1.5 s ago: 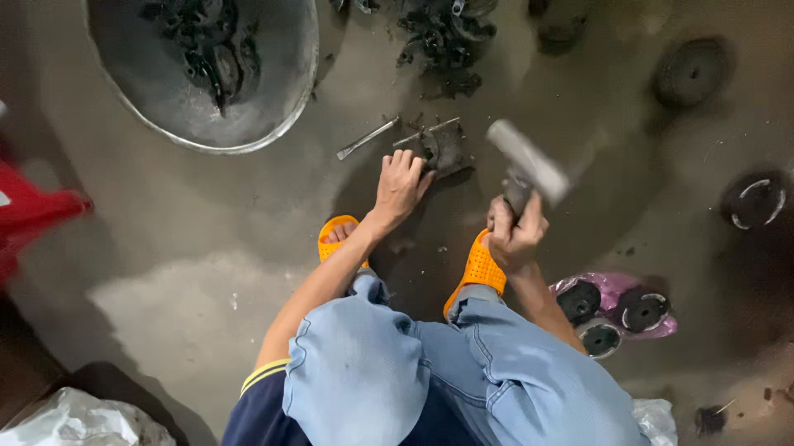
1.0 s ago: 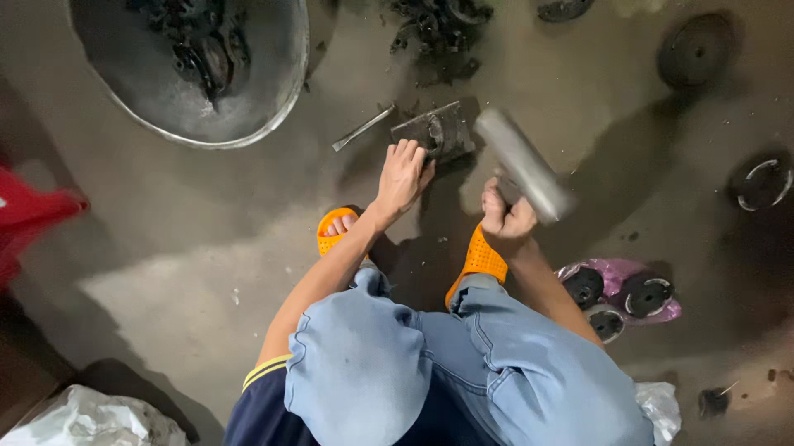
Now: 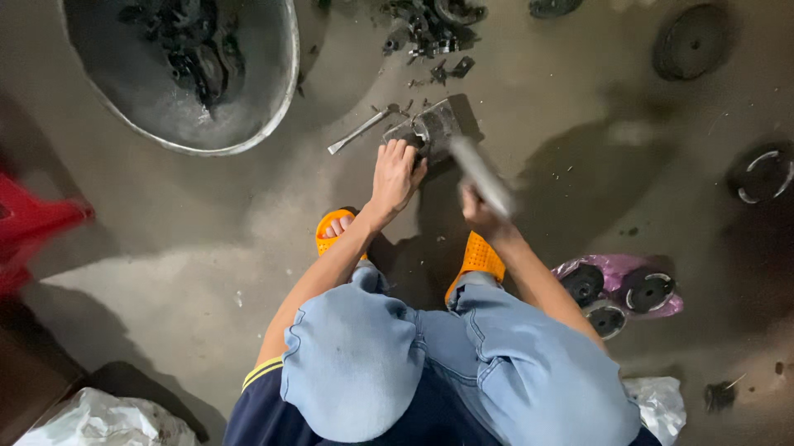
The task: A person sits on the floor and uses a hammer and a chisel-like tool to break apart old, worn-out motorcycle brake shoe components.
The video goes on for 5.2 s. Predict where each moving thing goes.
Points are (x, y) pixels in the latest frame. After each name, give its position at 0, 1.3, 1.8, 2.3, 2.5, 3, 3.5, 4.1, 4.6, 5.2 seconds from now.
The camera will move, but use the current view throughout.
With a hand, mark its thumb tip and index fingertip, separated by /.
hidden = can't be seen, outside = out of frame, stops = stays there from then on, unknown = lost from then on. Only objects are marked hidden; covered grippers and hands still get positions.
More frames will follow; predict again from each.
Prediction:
metal hammer: (480, 186) (448, 148) (457, 146) (462, 139) (578, 142) (508, 134) (512, 193) (552, 171) (560, 138) (556, 132)
steel chisel: (360, 130) (360, 130) (360, 130) (360, 130) (360, 130) (360, 130) (360, 130) (360, 130) (363, 126) (394, 118)
worn black brake shoe: (421, 135) (415, 147) (422, 152) (422, 154) (418, 155) (416, 157) (430, 148) (422, 155) (429, 148) (429, 148)
left hand: (425, 162)/(413, 161) (413, 149)/(407, 146) (416, 153)/(404, 154) (409, 157)/(400, 155) (410, 160)/(402, 158) (410, 166)/(400, 159) (423, 158)/(431, 143) (412, 170)/(394, 157) (351, 146)/(350, 135) (394, 127)/(390, 131)
right hand: (466, 183)/(471, 193) (462, 171)/(479, 189) (461, 180)/(477, 170) (457, 174)/(476, 175) (513, 158)/(513, 158) (489, 173)/(494, 189) (505, 219)/(503, 228) (546, 198)/(550, 206) (551, 162)/(571, 146) (538, 150)/(559, 133)

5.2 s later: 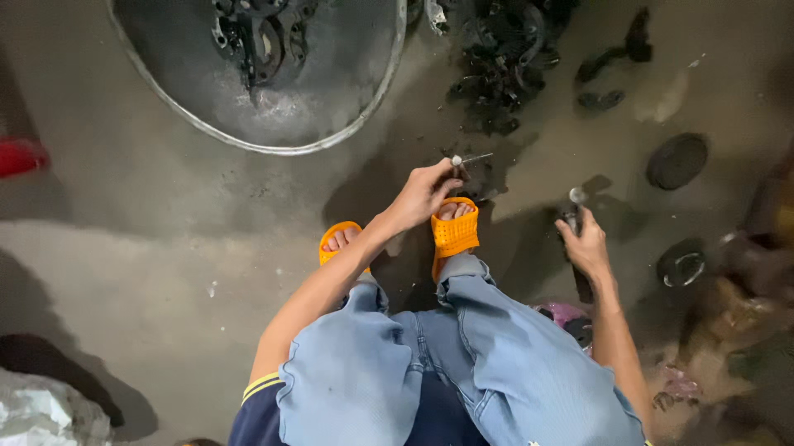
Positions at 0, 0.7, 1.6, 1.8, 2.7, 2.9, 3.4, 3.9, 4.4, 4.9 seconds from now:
metal hammer: (576, 211) (540, 180) (532, 186) (539, 163) (454, 182) (487, 159) (509, 197) (541, 291) (542, 237) (539, 238)
steel chisel: (455, 166) (453, 179) (462, 188) (433, 163) (398, 153) (390, 151) (410, 140) stops
worn black brake shoe: (468, 188) (468, 188) (468, 188) (468, 188) (468, 188) (468, 188) (470, 177) (472, 164) hidden hidden
left hand: (459, 179)/(455, 182) (455, 192)/(456, 187) (455, 193)/(462, 186) (445, 171)/(441, 173) (452, 200)/(444, 194) (415, 159)/(414, 155) (451, 184)/(445, 185) (468, 188)/(470, 162) (393, 119)/(398, 100) (507, 111)/(531, 61)
right hand: (558, 223)/(575, 211) (537, 194)/(539, 178) (525, 214)/(534, 214) (534, 181)/(542, 193) (471, 192)/(466, 172) (482, 181)/(477, 171) (500, 215)/(499, 232) (527, 299)/(529, 314) (529, 245)/(531, 250) (533, 244)/(534, 243)

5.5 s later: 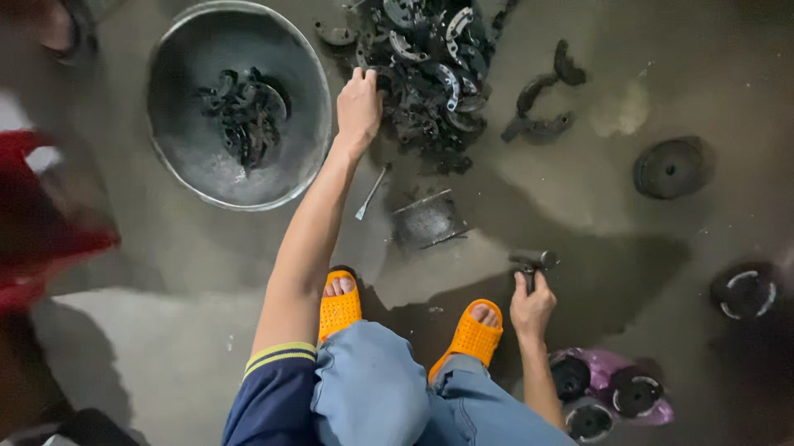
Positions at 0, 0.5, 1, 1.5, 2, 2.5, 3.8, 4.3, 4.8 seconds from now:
metal hammer: (531, 269) (527, 271) (474, 253) (434, 226) (443, 230) (487, 260) (528, 254) stops
dark rusty brake shoe: (383, 84) (379, 172) (419, 222) (414, 224) (420, 230) (386, 238) (405, 211) (338, 176) hidden
left hand: (378, 94)/(373, 87) (394, 178)/(385, 172) (418, 229)/(411, 218) (421, 232)/(405, 229) (423, 237)/(406, 233) (386, 242)/(373, 237) (391, 224)/(391, 205) (295, 155)/(333, 160) (399, 139)/(403, 130)
right hand: (520, 274)/(527, 276) (520, 275)/(524, 276) (468, 278)/(473, 280) (446, 252)/(457, 244) (439, 264)/(459, 263) (481, 287)/(489, 305) (514, 269)/(514, 275) stops

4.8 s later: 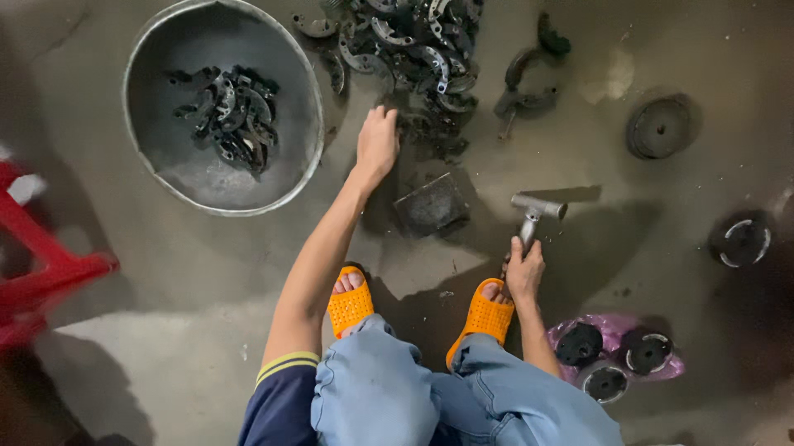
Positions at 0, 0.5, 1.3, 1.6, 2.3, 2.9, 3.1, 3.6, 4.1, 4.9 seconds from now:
metal hammer: (532, 222) (532, 222) (533, 219) (533, 221) (559, 206) (551, 208) stops
silver-sided brake shoe: (404, 121) (411, 141) (407, 173) (398, 182) (395, 203) (467, 262) (464, 259) (508, 221) (501, 218) (451, 242)
dark curved brake shoe: hidden hidden hidden hidden hidden hidden hidden hidden (172, 109) (381, 229)
left hand: (393, 125)/(395, 116) (412, 148)/(403, 126) (411, 174)/(406, 172) (396, 180)/(394, 177) (407, 214)/(400, 198) (453, 274)/(455, 263) (463, 268)/(454, 260) (412, 240)/(413, 231) (171, 101)/(171, 96) (398, 234)/(388, 221)
right hand: (517, 239)/(523, 247) (517, 239)/(524, 245) (515, 237)/(531, 239) (514, 237)/(519, 243) (545, 234)/(568, 223) (462, 265)/(464, 256) (461, 270)/(468, 254) (493, 232)/(501, 215) (502, 236)/(507, 221) (446, 240)/(447, 225)

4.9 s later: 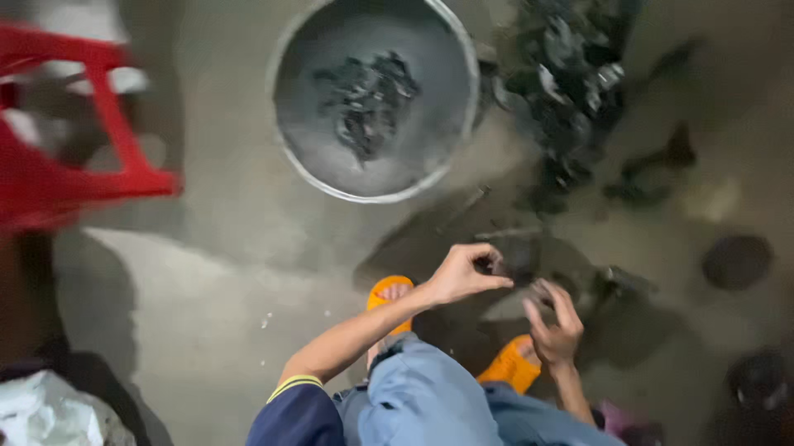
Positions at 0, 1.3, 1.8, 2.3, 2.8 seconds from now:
silver-sided brake shoe: (537, 297) (577, 290) (627, 256) (675, 244) (675, 244)
dark curved brake shoe: (488, 264) (577, 290) (627, 256) (675, 244) (675, 244)
grimy grey brake shoe: hidden hidden hidden (547, 189) (537, 214)
left hand: (508, 277)/(500, 260) (443, 253)/(447, 246) (488, 276)/(490, 274) (534, 194)/(541, 179) (528, 229)/(528, 221)
right hand: (535, 294)/(542, 281) (580, 296)/(605, 290) (614, 260)/(631, 247) (670, 293)/(694, 287) (592, 308)/(620, 302)

